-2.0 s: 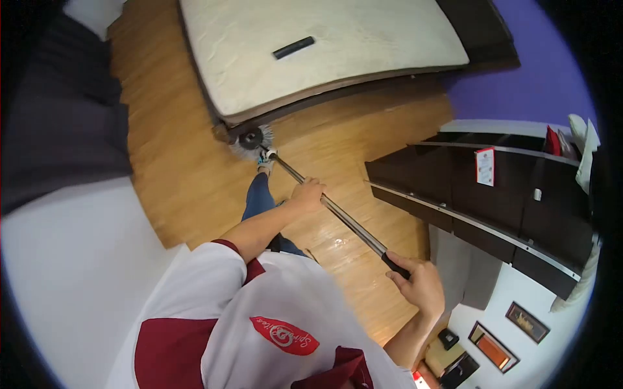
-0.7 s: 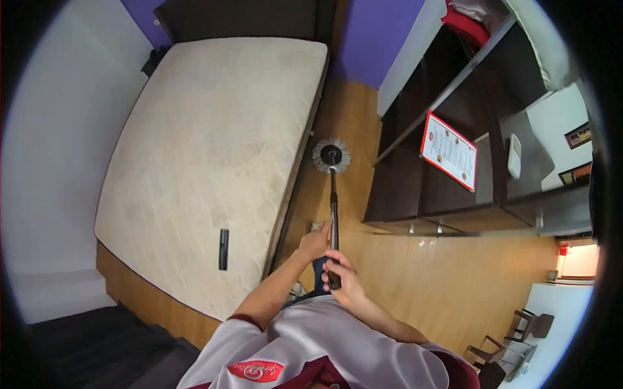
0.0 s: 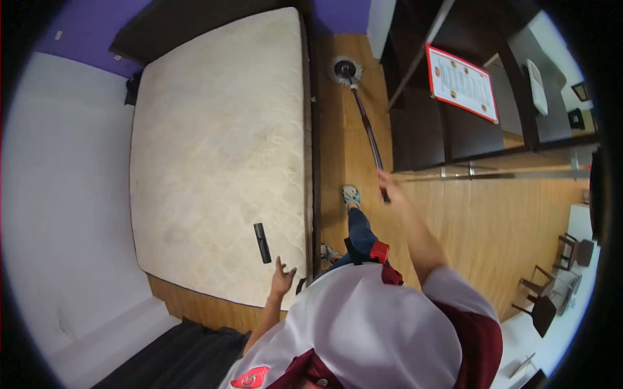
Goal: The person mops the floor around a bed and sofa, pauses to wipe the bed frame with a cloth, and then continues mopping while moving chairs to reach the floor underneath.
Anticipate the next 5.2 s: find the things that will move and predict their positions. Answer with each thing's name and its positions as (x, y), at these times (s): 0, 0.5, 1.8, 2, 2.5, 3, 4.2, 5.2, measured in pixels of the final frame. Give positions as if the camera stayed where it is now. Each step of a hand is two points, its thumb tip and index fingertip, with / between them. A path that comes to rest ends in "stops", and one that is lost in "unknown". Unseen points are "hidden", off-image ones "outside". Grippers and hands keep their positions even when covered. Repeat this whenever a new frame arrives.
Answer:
spin mop with metal handle: (366, 122) (384, 169) (410, 235) (407, 187) (428, 224) (415, 299) (445, 264) (463, 299)
left hand: (295, 270)/(276, 257) (283, 263)/(269, 254) (318, 324)/(318, 321) (324, 324)/(324, 323) (420, 280)/(408, 266) (453, 282)/(446, 275) (471, 228)/(466, 227) (490, 262)/(484, 256)
right hand: (378, 179)/(376, 171) (406, 243)/(403, 233) (413, 301)/(412, 284) (407, 228)/(404, 212) (441, 256)/(442, 257) (512, 321)/(509, 319) (536, 268)/(525, 259) (524, 327)/(520, 322)

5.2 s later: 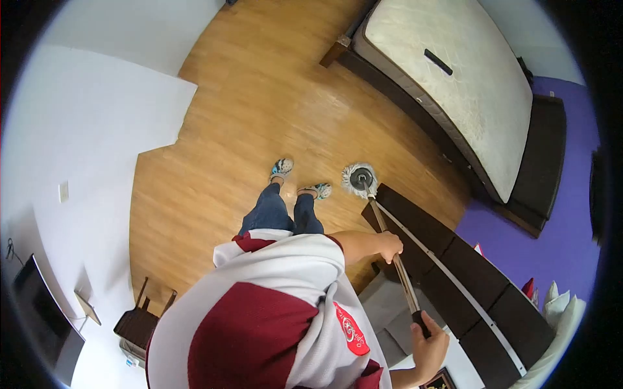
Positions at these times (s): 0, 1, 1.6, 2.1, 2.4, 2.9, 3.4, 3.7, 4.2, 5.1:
spin mop with metal handle: (383, 226) (345, 279) (253, 285) (253, 281) (343, 337) (324, 346) (267, 316) (316, 346) (320, 332) (403, 308)
left hand: (387, 263)/(393, 255) (352, 292)/(356, 288) (282, 284)/(281, 280) (266, 274)/(267, 269) (342, 344)/(347, 340) (323, 350)/(327, 348) (273, 310)/(277, 307) (313, 347)/(323, 344) (273, 342)/(273, 333) (378, 310)/(375, 302)
right hand: (417, 329)/(428, 316) (369, 361)/(379, 350) (297, 367)/(301, 357) (296, 346)/(296, 337) outside/(346, 387) outside/(329, 387) (290, 361)/(286, 354) outside (290, 374)/(302, 364) (368, 354)/(370, 348)

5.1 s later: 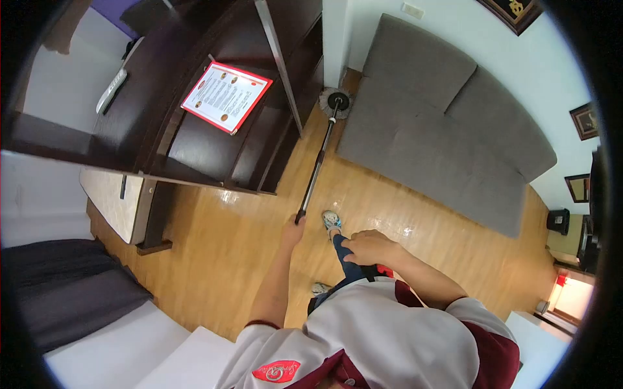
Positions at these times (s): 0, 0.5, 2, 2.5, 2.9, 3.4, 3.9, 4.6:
spin mop with metal handle: (320, 158) (279, 268) (262, 381) outside (281, 384) outside (351, 376) outside
left hand: (304, 217)/(300, 218) (265, 324)/(264, 321) (287, 365)/(281, 361) (264, 381)/(259, 381) (303, 378)/(301, 374) (297, 381)/(291, 381) (384, 358)/(379, 353) (325, 385)/(322, 384)
right hand: (348, 259)/(349, 247) (317, 336)/(314, 322) outside outside outside outside outside outside

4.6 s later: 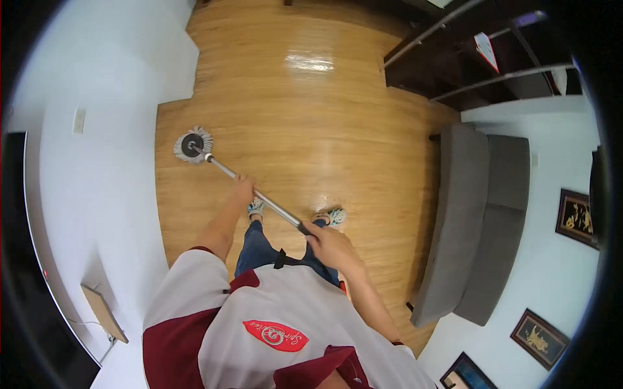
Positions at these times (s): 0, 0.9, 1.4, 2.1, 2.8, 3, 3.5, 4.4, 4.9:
spin mop with metal handle: (233, 174) (387, 171) (482, 190) (467, 195) (462, 212) (413, 225) (287, 247) (485, 257) (285, 304)
left hand: (252, 191)/(253, 185) (364, 190)/(363, 185) (472, 212)/(474, 210) (453, 206)/(451, 203) (466, 213)/(463, 210) (414, 220)/(404, 216) (391, 280)/(378, 283) (499, 257)/(496, 255) (326, 292)/(309, 292)
right hand: (311, 238)/(307, 224) (447, 237)/(444, 220) (515, 250)/(515, 242) (510, 230)/(506, 220) (523, 228)/(520, 222) (470, 220)/(464, 213) (329, 229)/(319, 222) (532, 277)/(530, 272) (338, 292)/(331, 285)

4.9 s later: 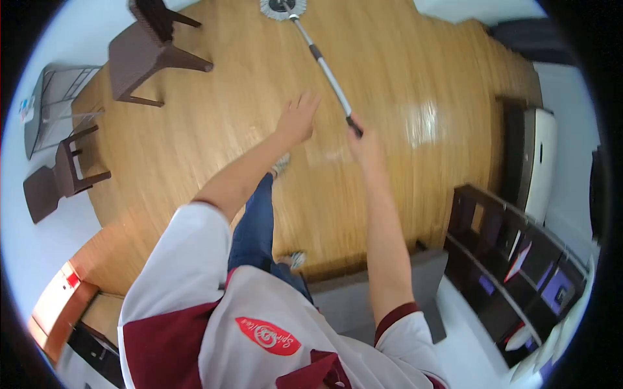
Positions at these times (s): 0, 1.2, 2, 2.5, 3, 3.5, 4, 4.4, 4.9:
spin mop with metal handle: (315, 52) (322, 340) (210, 24) (260, 287) (263, 346) (157, 172) (122, 29) outside hidden
brown plastic chair: (143, 47) (143, 47) (143, 47) (143, 47) (143, 47) (143, 47) (143, 47) (151, 29) (109, 62)
left hand: (311, 125)/(316, 95) (325, 360)/(325, 357) (231, 43)/(233, 37) (259, 309)/(261, 307) (263, 364)/(268, 361) (191, 201)/(196, 188) (109, 105)/(115, 83) outside (89, 24)/(81, 24)
right hand: (349, 127)/(353, 115) outside (209, 88)/(218, 72) (252, 375)/(259, 365) outside (160, 293)/(165, 279) (137, 56)/(147, 42) outside unknown

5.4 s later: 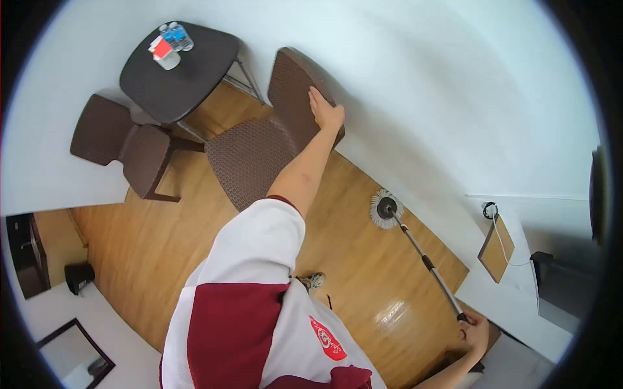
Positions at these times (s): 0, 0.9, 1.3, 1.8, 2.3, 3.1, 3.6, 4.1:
spin mop with metal handle: (427, 262) (428, 252) (419, 266) (343, 338) (293, 383) (339, 303) (234, 385) (273, 367)
brown plastic chair: (274, 138) (265, 106) (272, 117) (272, 117) (272, 117) (272, 117) (272, 117) hidden
left hand: (336, 106)/(310, 89) (336, 77)/(321, 52) (353, 177)/(354, 150) (311, 347)/(330, 349) (264, 382)/(268, 381) (316, 287)/(325, 286) (215, 369)/(216, 371) (267, 338)/(270, 339)
right hand: (463, 324)/(466, 315) (454, 322)/(458, 315) (429, 333)/(437, 325) (304, 377)/(312, 375) outside (287, 347)/(297, 342) outside outside/(235, 387)

